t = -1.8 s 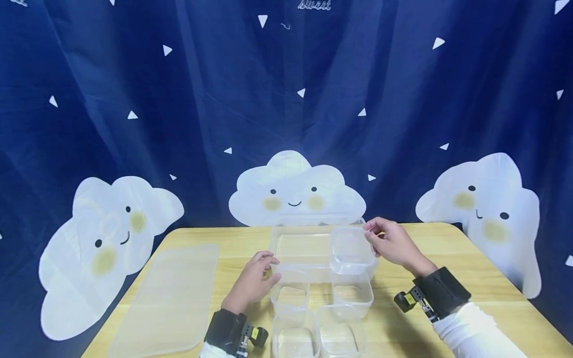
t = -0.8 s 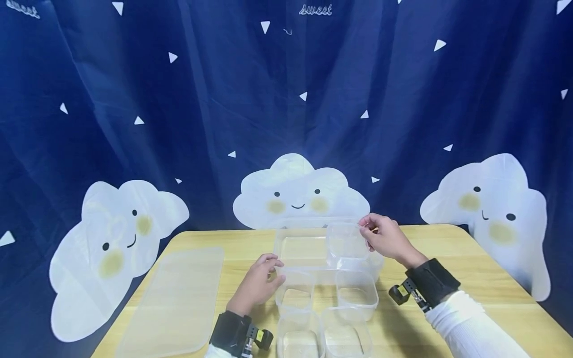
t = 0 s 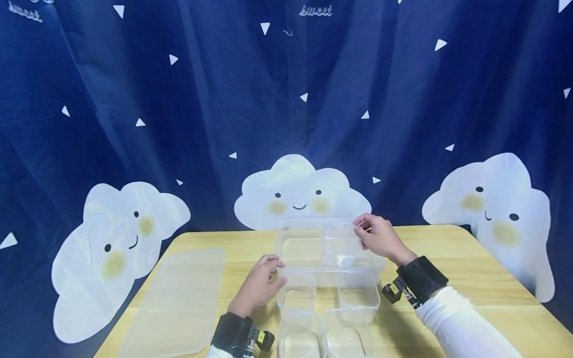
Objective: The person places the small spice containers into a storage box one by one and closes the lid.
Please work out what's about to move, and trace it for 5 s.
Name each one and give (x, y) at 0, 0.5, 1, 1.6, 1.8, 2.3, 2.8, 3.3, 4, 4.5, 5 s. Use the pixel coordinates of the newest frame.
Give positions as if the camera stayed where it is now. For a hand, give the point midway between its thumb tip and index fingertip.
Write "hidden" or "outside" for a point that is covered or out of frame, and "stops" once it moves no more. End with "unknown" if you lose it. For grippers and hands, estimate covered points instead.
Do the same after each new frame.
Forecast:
small clear plastic container: (342, 244) (339, 244) (340, 245) (337, 245) (337, 245) (335, 246) (333, 248) (333, 249) (333, 250) (332, 253) (331, 256)
right hand: (354, 229) (352, 231) (350, 232) (349, 232) (349, 232) (346, 234) (343, 235) (342, 238) (342, 240) (342, 244) (341, 246)

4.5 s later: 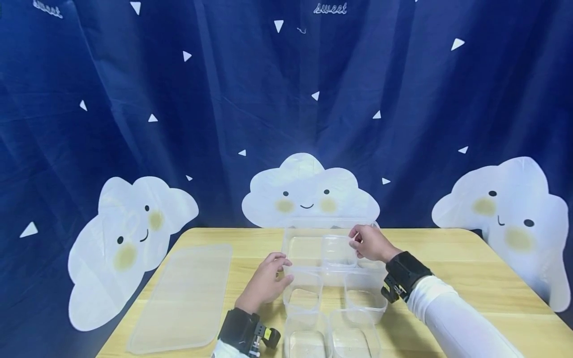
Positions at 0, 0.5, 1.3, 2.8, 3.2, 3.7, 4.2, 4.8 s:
right hand: (350, 244) (349, 246) (348, 246) (348, 241) (356, 232) (387, 236) (389, 252) (387, 258)

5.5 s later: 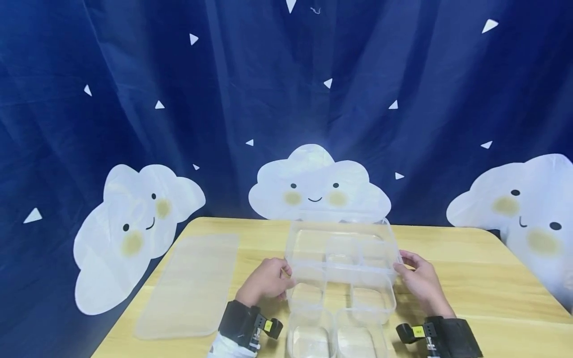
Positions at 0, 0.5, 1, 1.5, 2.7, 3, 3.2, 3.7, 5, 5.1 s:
small clear plastic container: (306, 291) (301, 293) (299, 290) (297, 289) (297, 281) (298, 280) (299, 280) (301, 280) stops
left hand: (292, 282) (285, 281) (283, 278) (281, 277) (280, 271) (280, 270) (281, 270) (284, 270) (288, 266) (288, 266)

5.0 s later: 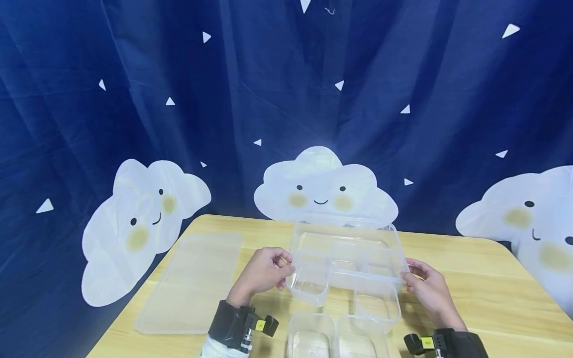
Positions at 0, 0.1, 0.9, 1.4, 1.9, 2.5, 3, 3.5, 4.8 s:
small clear plastic container: (309, 280) (309, 280) (309, 276) (309, 274) (308, 270) (309, 263) (310, 261) (310, 259) (311, 250)
left hand: (293, 268) (293, 268) (292, 265) (291, 265) (290, 260) (291, 256) (292, 254) (292, 251) (294, 242)

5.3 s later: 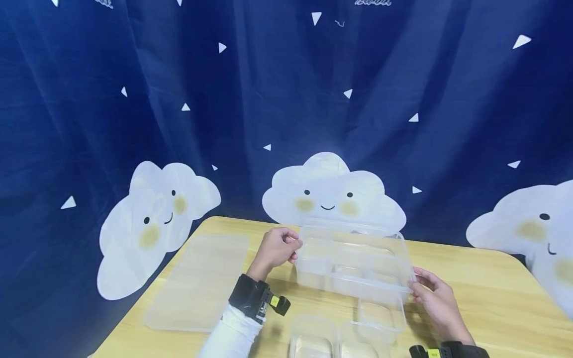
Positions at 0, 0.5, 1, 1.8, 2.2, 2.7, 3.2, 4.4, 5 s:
small clear plastic container: (314, 251) (316, 250) (318, 250) (318, 251) (318, 251) (319, 253) (318, 257) (318, 263) (320, 264)
left hand: (298, 243) (302, 242) (303, 241) (303, 243) (303, 245) (303, 246) (304, 250) (305, 254) (303, 257)

